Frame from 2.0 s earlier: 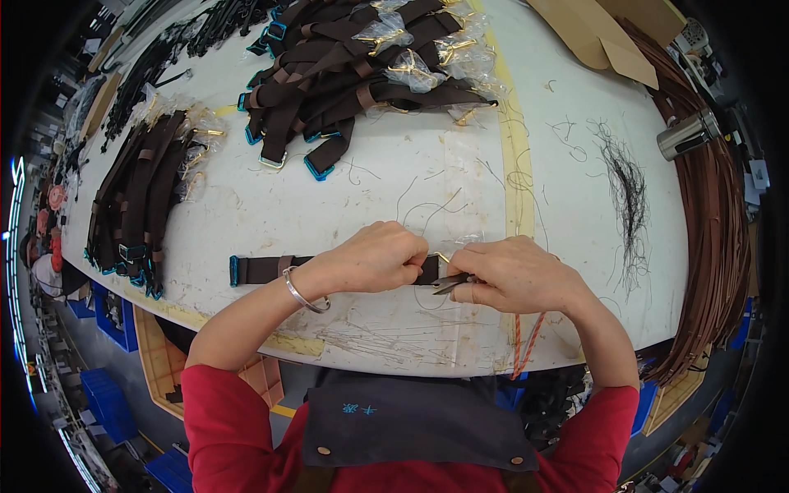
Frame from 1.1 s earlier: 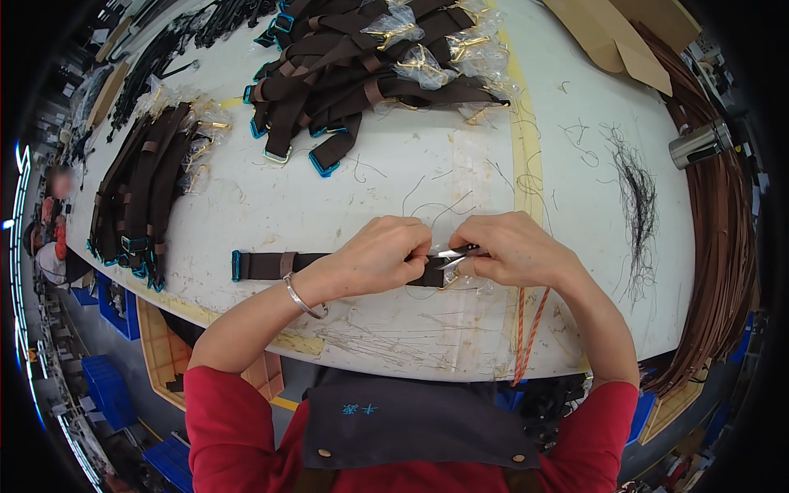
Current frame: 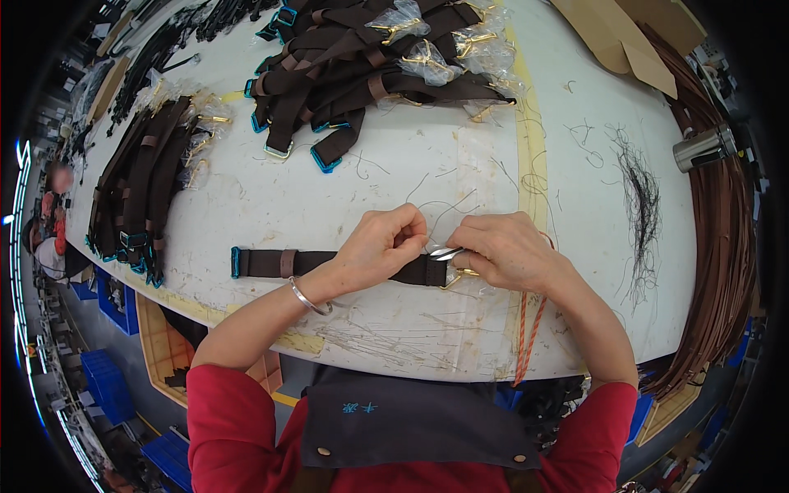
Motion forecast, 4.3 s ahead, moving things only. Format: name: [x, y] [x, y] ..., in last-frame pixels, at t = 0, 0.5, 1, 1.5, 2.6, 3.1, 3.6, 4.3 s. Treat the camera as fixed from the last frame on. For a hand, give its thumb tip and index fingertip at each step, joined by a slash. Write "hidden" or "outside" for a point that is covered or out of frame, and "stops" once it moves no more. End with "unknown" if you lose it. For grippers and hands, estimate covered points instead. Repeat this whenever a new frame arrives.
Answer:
brown strap with blue buckle and gold clasp: [345, 265] [341, 266] [341, 265] [350, 265] [370, 254] stops
metal thread snips with orange cord: [451, 253] [452, 252] [447, 252] [475, 269] [461, 264] [459, 263] [458, 266] [451, 266]
left hand: [424, 241]/[416, 240] [424, 243]/[417, 240] [424, 243]/[417, 241] [436, 238]/[431, 238] [426, 248]/[438, 246] [442, 247]/[453, 240] [425, 254]/[429, 239] [445, 245]/[442, 235]
right hand: [461, 262]/[461, 249] [458, 265]/[457, 249] [454, 261]/[456, 248] [481, 287]/[484, 269] [461, 277]/[481, 267] [460, 274]/[476, 266] [460, 277]/[477, 269] [455, 279]/[468, 270]

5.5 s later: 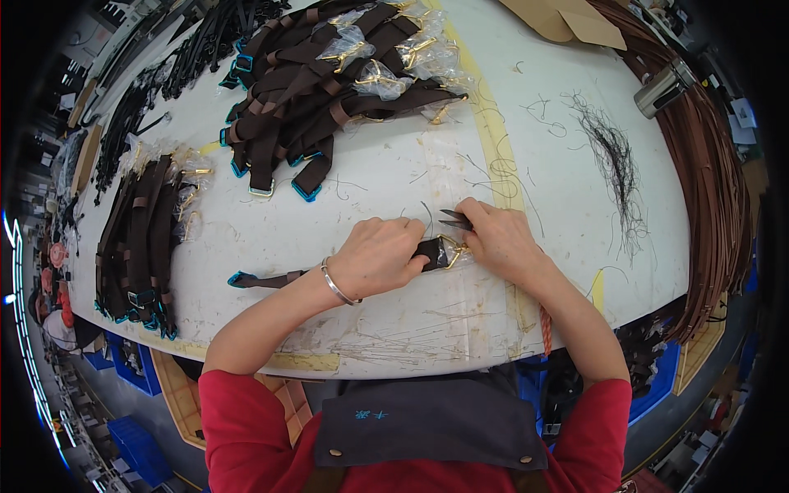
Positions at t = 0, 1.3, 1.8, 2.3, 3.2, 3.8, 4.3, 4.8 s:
brown strap with blue buckle and gold clasp: [345, 270] [348, 267] [360, 257] [350, 256] [351, 258] [351, 256] [358, 252] [362, 250]
metal thread snips with orange cord: [459, 221] [438, 239] [462, 221] [475, 274] [449, 236] [460, 274] [469, 253] [483, 244]
left hand: [413, 257]/[409, 244] [410, 244]/[409, 244] [399, 179]/[402, 184] [434, 251]/[436, 239] [428, 240]/[427, 237] [425, 235]/[430, 232] [435, 228]/[431, 230] [433, 231]/[431, 233]
right hand: [461, 231]/[466, 215] [448, 245]/[455, 232] [468, 233]/[469, 218] [483, 282]/[477, 265] [461, 240]/[465, 231] [476, 269]/[480, 255] [470, 269]/[480, 251] [481, 255]/[490, 234]

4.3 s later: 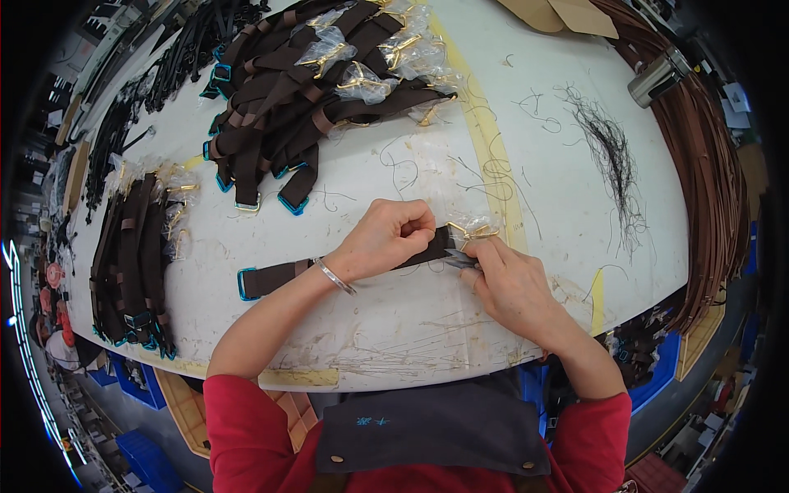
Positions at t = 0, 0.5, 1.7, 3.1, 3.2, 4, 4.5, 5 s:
brown strap with blue buckle and gold clasp: [350, 265] [354, 263] [350, 261] [353, 265] [353, 266] [353, 266] [368, 256] [365, 281]
metal thread snips with orange cord: [464, 260] [478, 249] [499, 221] [459, 253] [459, 253] [455, 257] [513, 218] [513, 244]
left hand: [428, 236]/[423, 238] [426, 238]/[424, 241] [456, 265]/[438, 237] [436, 240]/[435, 241] [437, 240]/[436, 240] [441, 235]/[436, 241] [395, 266]/[390, 223] [362, 303]/[355, 279]
right hand: [466, 276]/[475, 257] [476, 260]/[485, 238] [492, 230]/[498, 219] [476, 268]/[479, 261] [478, 270]/[479, 262] [468, 269]/[477, 257] [492, 224]/[499, 229] [491, 256]/[492, 266]

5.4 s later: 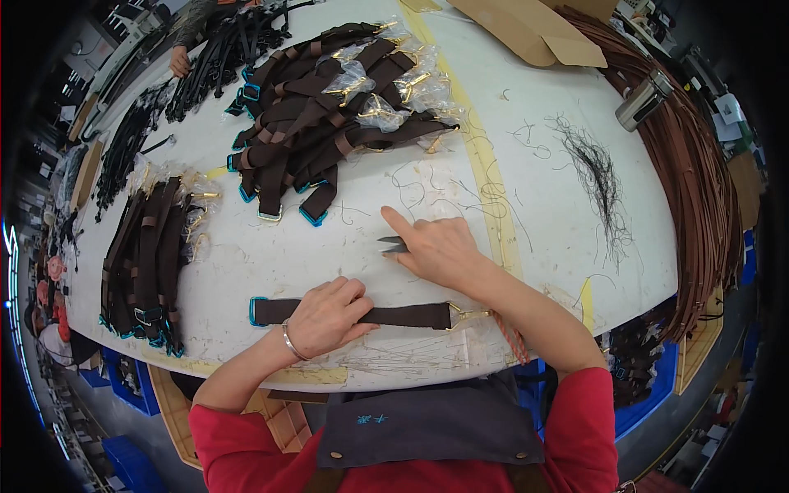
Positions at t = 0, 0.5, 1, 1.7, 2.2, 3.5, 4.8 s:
brown strap with blue buckle and gold clasp: [364, 316] [357, 292] [353, 321] [362, 324] stops
metal thread snips with orange cord: [397, 244] [582, 188] [403, 207] [471, 179] [430, 193] [471, 203] [446, 225]
brown strap with gold buckle and gold clasp: hidden hidden hidden [300, 149] [322, 212] [346, 249] [349, 249]
loose black thread clippings: [419, 197] [583, 172] hidden hidden hidden hidden hidden
left hand: [373, 330]/[364, 310] [386, 297]/[368, 297] [385, 345]/[386, 306] [326, 146]/[330, 135] [339, 224]/[351, 196] [417, 253]/[418, 247] [419, 251]/[403, 250]
right hand: [406, 247]/[411, 212] [579, 195]/[583, 174] [414, 214]/[416, 189] [443, 195]/[453, 149] [412, 222]/[418, 215] [460, 216]/[466, 214] [462, 228]/[450, 219]

